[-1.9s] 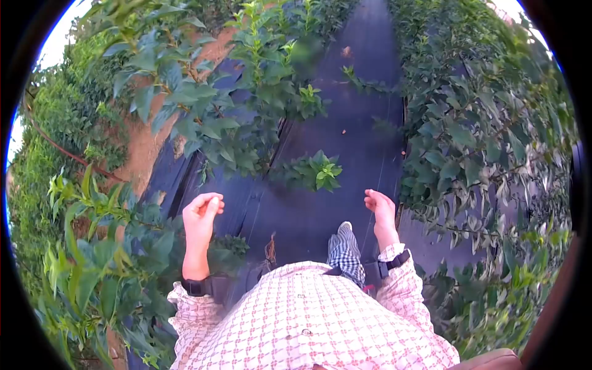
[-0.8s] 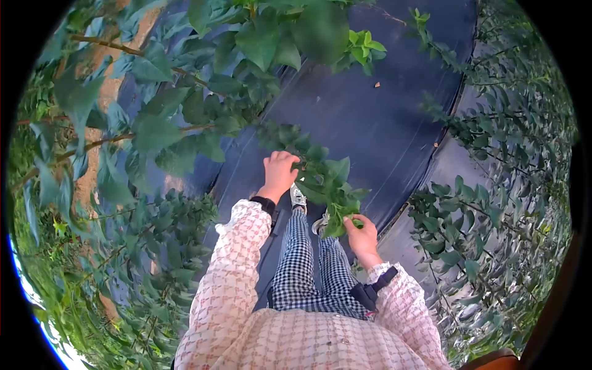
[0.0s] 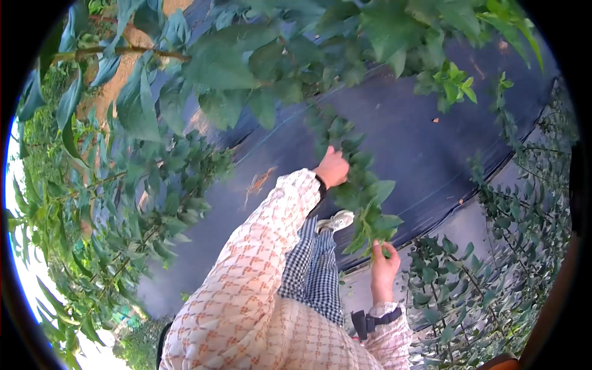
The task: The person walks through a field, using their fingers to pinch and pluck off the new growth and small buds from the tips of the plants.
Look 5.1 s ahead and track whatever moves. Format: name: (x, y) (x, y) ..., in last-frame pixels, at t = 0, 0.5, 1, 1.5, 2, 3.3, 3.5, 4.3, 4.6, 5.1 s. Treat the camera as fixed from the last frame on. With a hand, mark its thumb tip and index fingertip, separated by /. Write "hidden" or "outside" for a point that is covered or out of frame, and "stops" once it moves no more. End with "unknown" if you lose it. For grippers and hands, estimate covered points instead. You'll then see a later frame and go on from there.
long leafy side branch: (368, 205) (353, 186) (350, 159) (350, 159) (350, 159) hidden hidden hidden hidden hidden
left hand: (341, 178)/(337, 174) (323, 159)/(319, 159) (203, 170)/(178, 148) (520, 328)/(532, 307) unknown
right hand: (376, 241)/(377, 245) (375, 239)/(376, 240) (396, 264)/(402, 250) (486, 284)/(484, 277) (552, 220)/(549, 213) unknown

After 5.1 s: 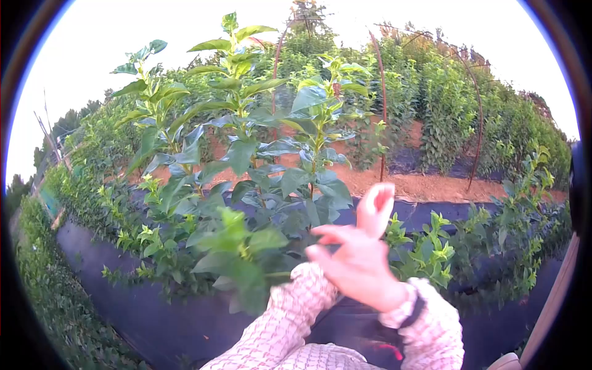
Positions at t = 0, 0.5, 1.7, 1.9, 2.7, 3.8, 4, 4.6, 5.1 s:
left hand: (391, 198)/(391, 189) (339, 48)/(338, 45) (326, 83)/(323, 78) (332, 85)/(316, 80) (320, 80)/(312, 79) (419, 156)/(416, 145) (419, 190)/(416, 184) (469, 261)/(469, 261) (476, 242)/(475, 237)
right hand: (315, 254)/(321, 235) (437, 204)/(436, 199) (426, 224)/(421, 223) (422, 225)/(418, 225) (433, 227)/(429, 226) (473, 283)/(470, 281) (485, 301)/(481, 299) (493, 320)/(491, 318) (502, 294)/(499, 293)

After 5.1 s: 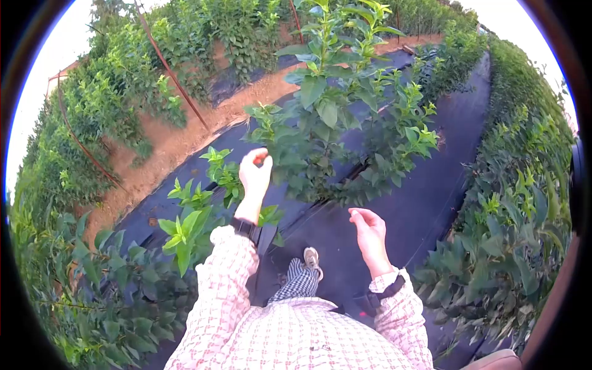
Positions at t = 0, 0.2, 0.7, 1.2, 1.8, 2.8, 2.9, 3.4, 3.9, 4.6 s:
small shoot tip with curled leaves: (265, 117) (265, 117) (275, 111) (282, 117) (280, 119) (296, 120) (298, 120) (289, 119) (297, 118) (298, 117)
left hand: (270, 158)/(265, 152) (267, 132)/(252, 124) (276, 114)/(269, 115) (284, 121)/(279, 126) (279, 126)/(276, 126) (297, 124)/(298, 123) (298, 126)/(299, 124) (290, 123)/(292, 123) (298, 125)/(298, 124) (299, 125)/(299, 123)
right hand: (354, 212)/(350, 210) (339, 174)/(338, 175) (288, 134)/(289, 134) (287, 128)/(292, 133) (300, 124)/(303, 131) (305, 119)/(302, 123) (304, 120)/(304, 125) (316, 102)/(317, 110) (301, 118)/(307, 123) (308, 114)/(316, 111)

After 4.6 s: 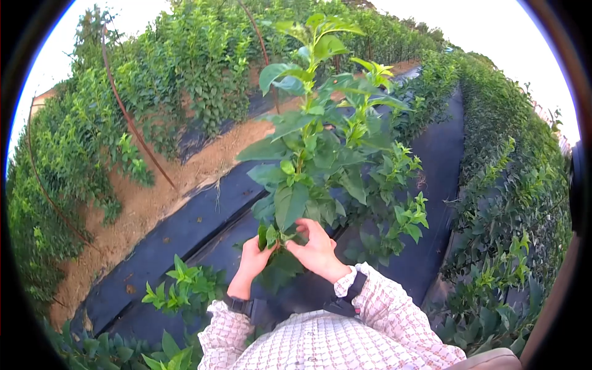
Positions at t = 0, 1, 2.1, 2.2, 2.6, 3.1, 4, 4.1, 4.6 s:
tall shoot tip with broad leaves: (313, 44) (313, 44) (332, 58) (334, 68) (393, 122) (435, 145) (416, 145) (411, 151) (464, 166)
left hand: (276, 243)/(275, 239) (275, 121)/(273, 113) (318, 113)/(313, 88) (313, 118)/(317, 99) (336, 122)/(347, 115) (361, 138)/(370, 130) (350, 136)/(360, 129) (351, 146)/(360, 134) unknown
right hand: (287, 240)/(296, 229) (330, 125)/(328, 135) (334, 154)/(339, 156) (348, 151)/(353, 152) (445, 161)/(467, 138) (414, 154)/(417, 147) (456, 150)/(464, 140) (438, 156)/(449, 145) (384, 185)/(394, 161)

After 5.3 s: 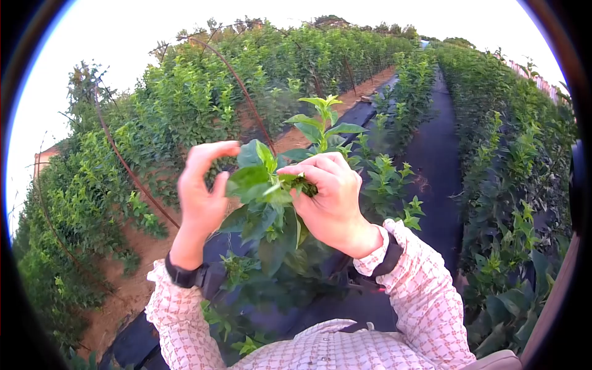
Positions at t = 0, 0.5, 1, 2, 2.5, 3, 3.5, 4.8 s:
tall shoot tip with broad leaves: (282, 184) (246, 184) (246, 190) (239, 156) (243, 149) (259, 148) (288, 140) (260, 125)
left hand: (228, 174)/(231, 146) (241, 194)/(229, 175) (238, 193)/(230, 184) (222, 170)/(209, 146) (217, 162)/(206, 138) (189, 140)/(194, 125) (212, 140)/(211, 134) (170, 202)/(168, 202)
right hand: (295, 188)/(286, 176) (253, 191)/(255, 179) (254, 195)/(253, 186) (252, 194)/(252, 172) (246, 182)/(250, 175) (256, 185)/(261, 181) (273, 177)/(276, 173) (394, 173)/(392, 167)

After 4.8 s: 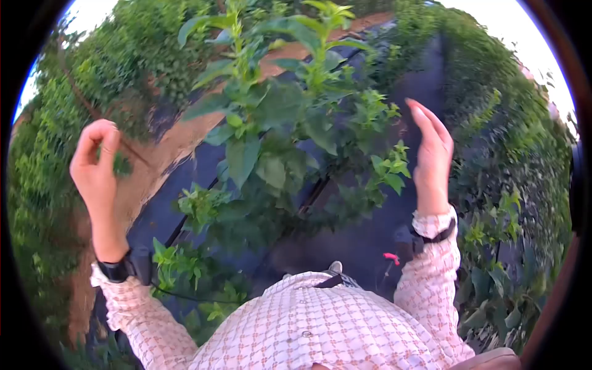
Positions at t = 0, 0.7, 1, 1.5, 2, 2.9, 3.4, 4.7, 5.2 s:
small shoot tip with curled leaves: hidden (203, 203) (213, 208) (220, 224) (226, 218) (219, 220) (219, 220) hidden hidden
left hand: (113, 131)/(111, 131) (190, 200)/(175, 185) (197, 199)/(196, 201) (201, 214)/(208, 214) (204, 213)/(212, 213) (194, 217)/(199, 214) (214, 201)/(212, 195) (396, 119)/(396, 118) (388, 82)/(389, 81)
right hand: (416, 108)/(412, 101) (388, 174)/(382, 175) (297, 199)/(296, 197) (231, 217)/(239, 218) (232, 206)/(235, 217) (263, 199)/(264, 195) (365, 192)/(360, 192) (452, 184)/(448, 184) (430, 129)/(426, 130)

